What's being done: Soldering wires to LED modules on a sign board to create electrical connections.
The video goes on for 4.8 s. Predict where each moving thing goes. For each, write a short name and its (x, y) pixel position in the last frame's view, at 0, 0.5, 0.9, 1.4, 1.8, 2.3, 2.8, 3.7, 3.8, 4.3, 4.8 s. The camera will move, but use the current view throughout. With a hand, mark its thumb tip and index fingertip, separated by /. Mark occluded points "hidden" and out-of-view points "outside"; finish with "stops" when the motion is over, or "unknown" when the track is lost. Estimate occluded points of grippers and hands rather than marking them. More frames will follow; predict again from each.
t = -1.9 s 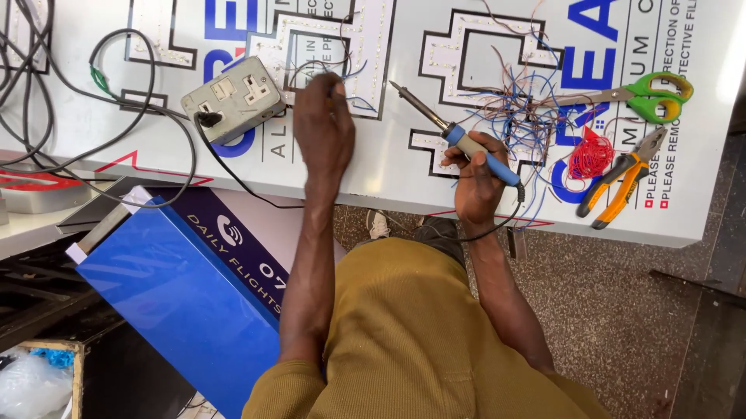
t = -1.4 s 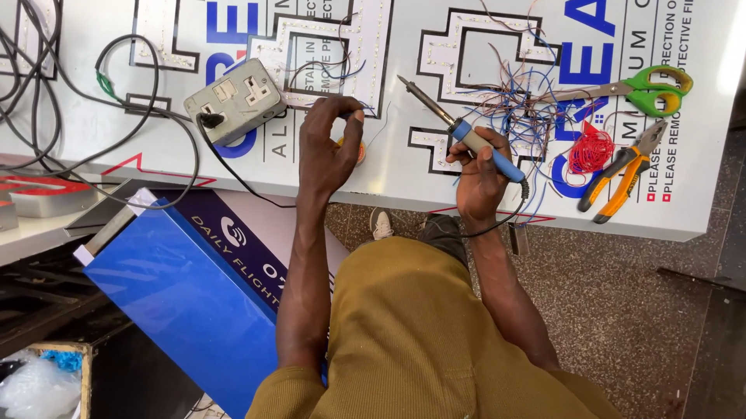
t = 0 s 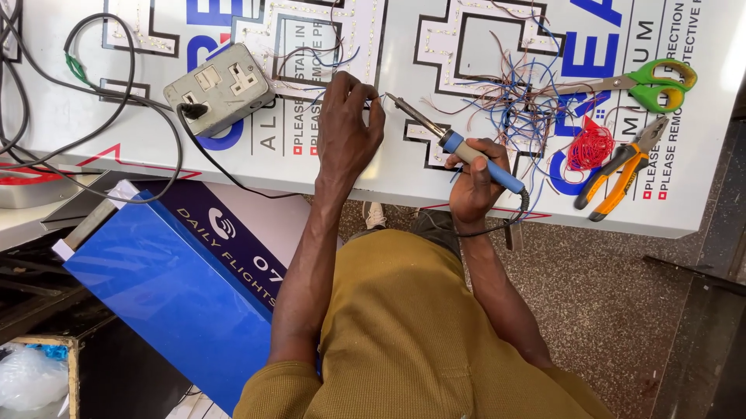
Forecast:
blue-handled soldering iron: (452, 141) (452, 142) (452, 142) (454, 142) (461, 136) (460, 132) (585, 137) (522, 130) (489, 138) (458, 152) (452, 152)
short blue wire: (371, 100) (370, 101) (370, 102) (370, 104) (350, 94) (336, 77) hidden hidden hidden hidden hidden
short blue wire: hidden hidden hidden hidden hidden hidden hidden (379, 13) (374, 72) (371, 100) (373, 104)
left hand: (374, 102)/(373, 99) (376, 101)/(373, 99) (376, 102)/(375, 101) (378, 103)/(375, 102) (366, 92)/(363, 90) (335, 82)/(348, 75) (469, 63)/(479, 61) (384, 26)/(386, 22) (373, 76)/(374, 79) (377, 104)/(378, 105) (378, 109)/(380, 109)
right hand: (480, 159)/(473, 146) (479, 159)/(472, 146) (481, 160)/(473, 147) (484, 159)/(475, 145) (490, 154)/(480, 139) (490, 151)/(475, 134) (613, 172)/(606, 142) (547, 163)/(540, 137) (517, 169)/(507, 144) (485, 173)/(472, 155) (478, 173)/(467, 156)

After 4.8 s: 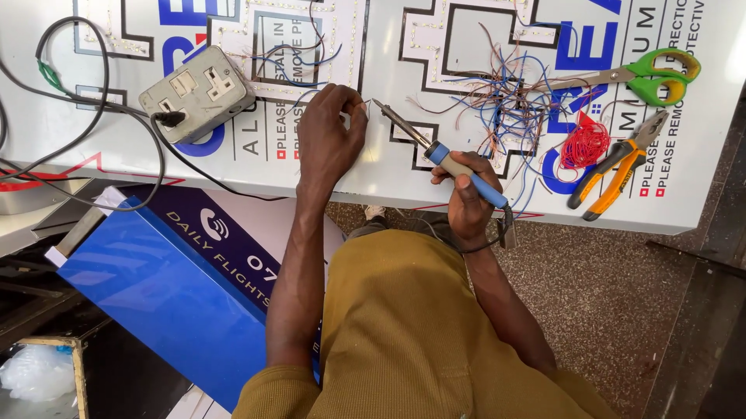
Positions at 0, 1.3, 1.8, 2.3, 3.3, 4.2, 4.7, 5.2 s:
blue-handled soldering iron: (438, 152) (436, 156) (436, 155) (448, 149) (614, 154) (535, 137) (428, 144) (439, 153)
short dark wire: hidden hidden hidden hidden (555, 28) (272, 20) (331, 92) (359, 104)
left hand: (359, 110)/(362, 109) (359, 111)/(364, 111) (359, 112)/(364, 112) (356, 100)/(352, 103) (537, 34)/(548, 32) (268, 34)/(269, 16) (329, 91)/(331, 90) (352, 104)/(358, 105)
right hand: (464, 175)/(453, 156) (462, 177)/(451, 159) (462, 175)/(451, 159) (476, 173)/(465, 152) (595, 197)/(610, 171) (532, 187)/(546, 151) (457, 173)/(447, 145) (471, 173)/(455, 153)

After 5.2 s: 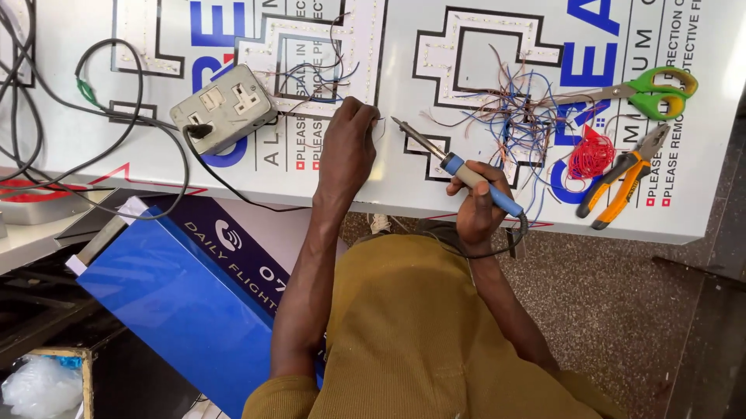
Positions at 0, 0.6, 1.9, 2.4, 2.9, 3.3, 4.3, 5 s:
blue-handled soldering iron: (453, 164) (447, 165) (459, 162) (531, 161) (583, 183) (579, 166) (451, 165) (449, 165)
short dark wire: (378, 119) (379, 121) (315, 79) hidden hidden hidden hidden hidden
short brown wire: hidden hidden hidden hidden (502, 55) (467, 21) (373, 124) (374, 125)
left hand: (371, 119)/(377, 120) (372, 121)/(380, 124) (303, 83)/(310, 81) (398, 58)/(410, 48) (475, 49)/(492, 51) (461, 0)/outside (366, 128)/(374, 125) (368, 128)/(378, 127)
right hand: (485, 183)/(468, 165) (478, 183)/(462, 165) (489, 182)/(475, 162) (557, 197)/(548, 170) (608, 218)/(601, 192) (609, 202)/(599, 176) (481, 181)/(466, 164) (480, 180)/(464, 165)

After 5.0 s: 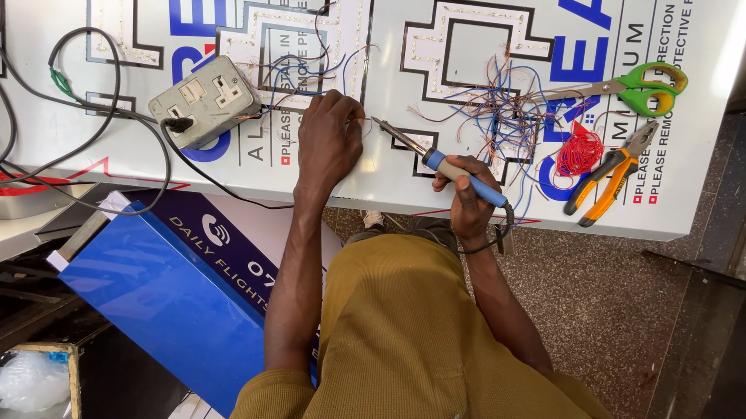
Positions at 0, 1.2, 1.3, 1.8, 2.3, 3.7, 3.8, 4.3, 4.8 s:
blue-handled soldering iron: (435, 159) (446, 156) (448, 155) (521, 163) (587, 184) (469, 164) (460, 162) (443, 165) (433, 164)
short brown wire: (359, 118) (326, 98) (310, 78) hidden hidden hidden hidden hidden hidden
short brown wire: hidden hidden hidden hidden (506, 108) (343, 112) (346, 119) (352, 161) (354, 162)
left hand: (353, 121)/(363, 120) (321, 102)/(326, 96) (298, 83)/(307, 80) (381, 80)/(385, 74) (512, 108)/(508, 107) (341, 102)/(341, 102) (344, 107)/(343, 109) (360, 122)/(362, 121) (357, 123)/(363, 122)
right hand: (465, 175)/(450, 159) (480, 173)/(461, 155) (481, 176)/(464, 156) (561, 191)/(542, 163) (618, 223)/(604, 194) (506, 186)/(489, 165) (495, 182)/(477, 163) (471, 182)/(456, 164) (461, 181)/(446, 162)

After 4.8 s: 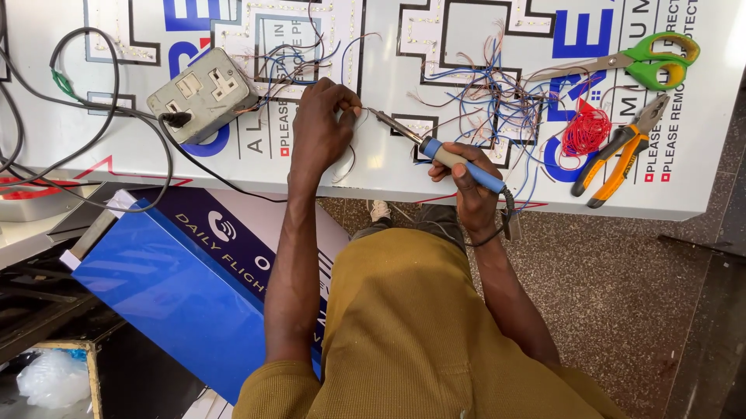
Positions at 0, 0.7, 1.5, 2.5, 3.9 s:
blue-handled soldering iron: (431, 147) (432, 150) (438, 149) (455, 141) (461, 85)
solder spool with orange label: (331, 146) (331, 146) (331, 146) (331, 146) (317, 117)
short brown wire: (352, 149) (353, 151) (352, 151) (309, 55) hidden
left hand: (354, 110)/(360, 108) (356, 112)/(361, 110) (356, 111)/(361, 110) (304, 54)/(301, 28) (302, 144)/(293, 118)
right hand: (461, 163)/(445, 145) (461, 165)/(446, 148) (470, 164)/(452, 147) (487, 162)/(470, 142) (408, 149)/(436, 150)

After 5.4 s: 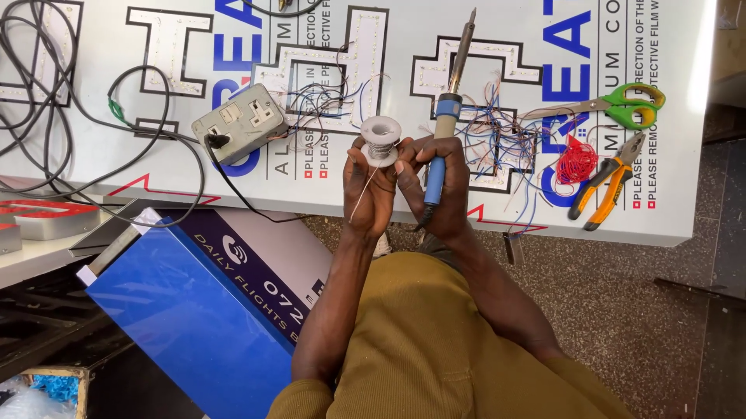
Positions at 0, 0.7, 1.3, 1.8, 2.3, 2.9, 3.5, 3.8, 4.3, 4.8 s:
blue-handled soldering iron: (449, 107) (434, 141) (437, 110) (445, 107) (460, 107) (433, 101) (449, 110) (422, 101) (449, 92) (445, 111)
solder spool with orange label: (380, 140) (342, 139) (357, 189) (335, 157) (347, 150) (378, 153) (385, 152) (385, 175) (403, 188) (389, 169)
left hand: (350, 153)/(372, 134) (321, 151)/(338, 139) (323, 158)/(345, 156) (309, 140)/(340, 144) (327, 162)/(345, 136) (376, 180)/(352, 158) (389, 162)/(380, 151) (390, 181)/(393, 163) (401, 207)/(407, 179) (394, 186)/(380, 161)
right hand: (401, 158)/(421, 161) (378, 183)/(397, 195) (415, 137)/(424, 138) (415, 141)/(423, 144) (424, 142)/(432, 146) (387, 162)/(417, 155) (400, 155)/(405, 163) (392, 160)/(395, 157) (417, 153)/(430, 148) (405, 181)/(427, 167)

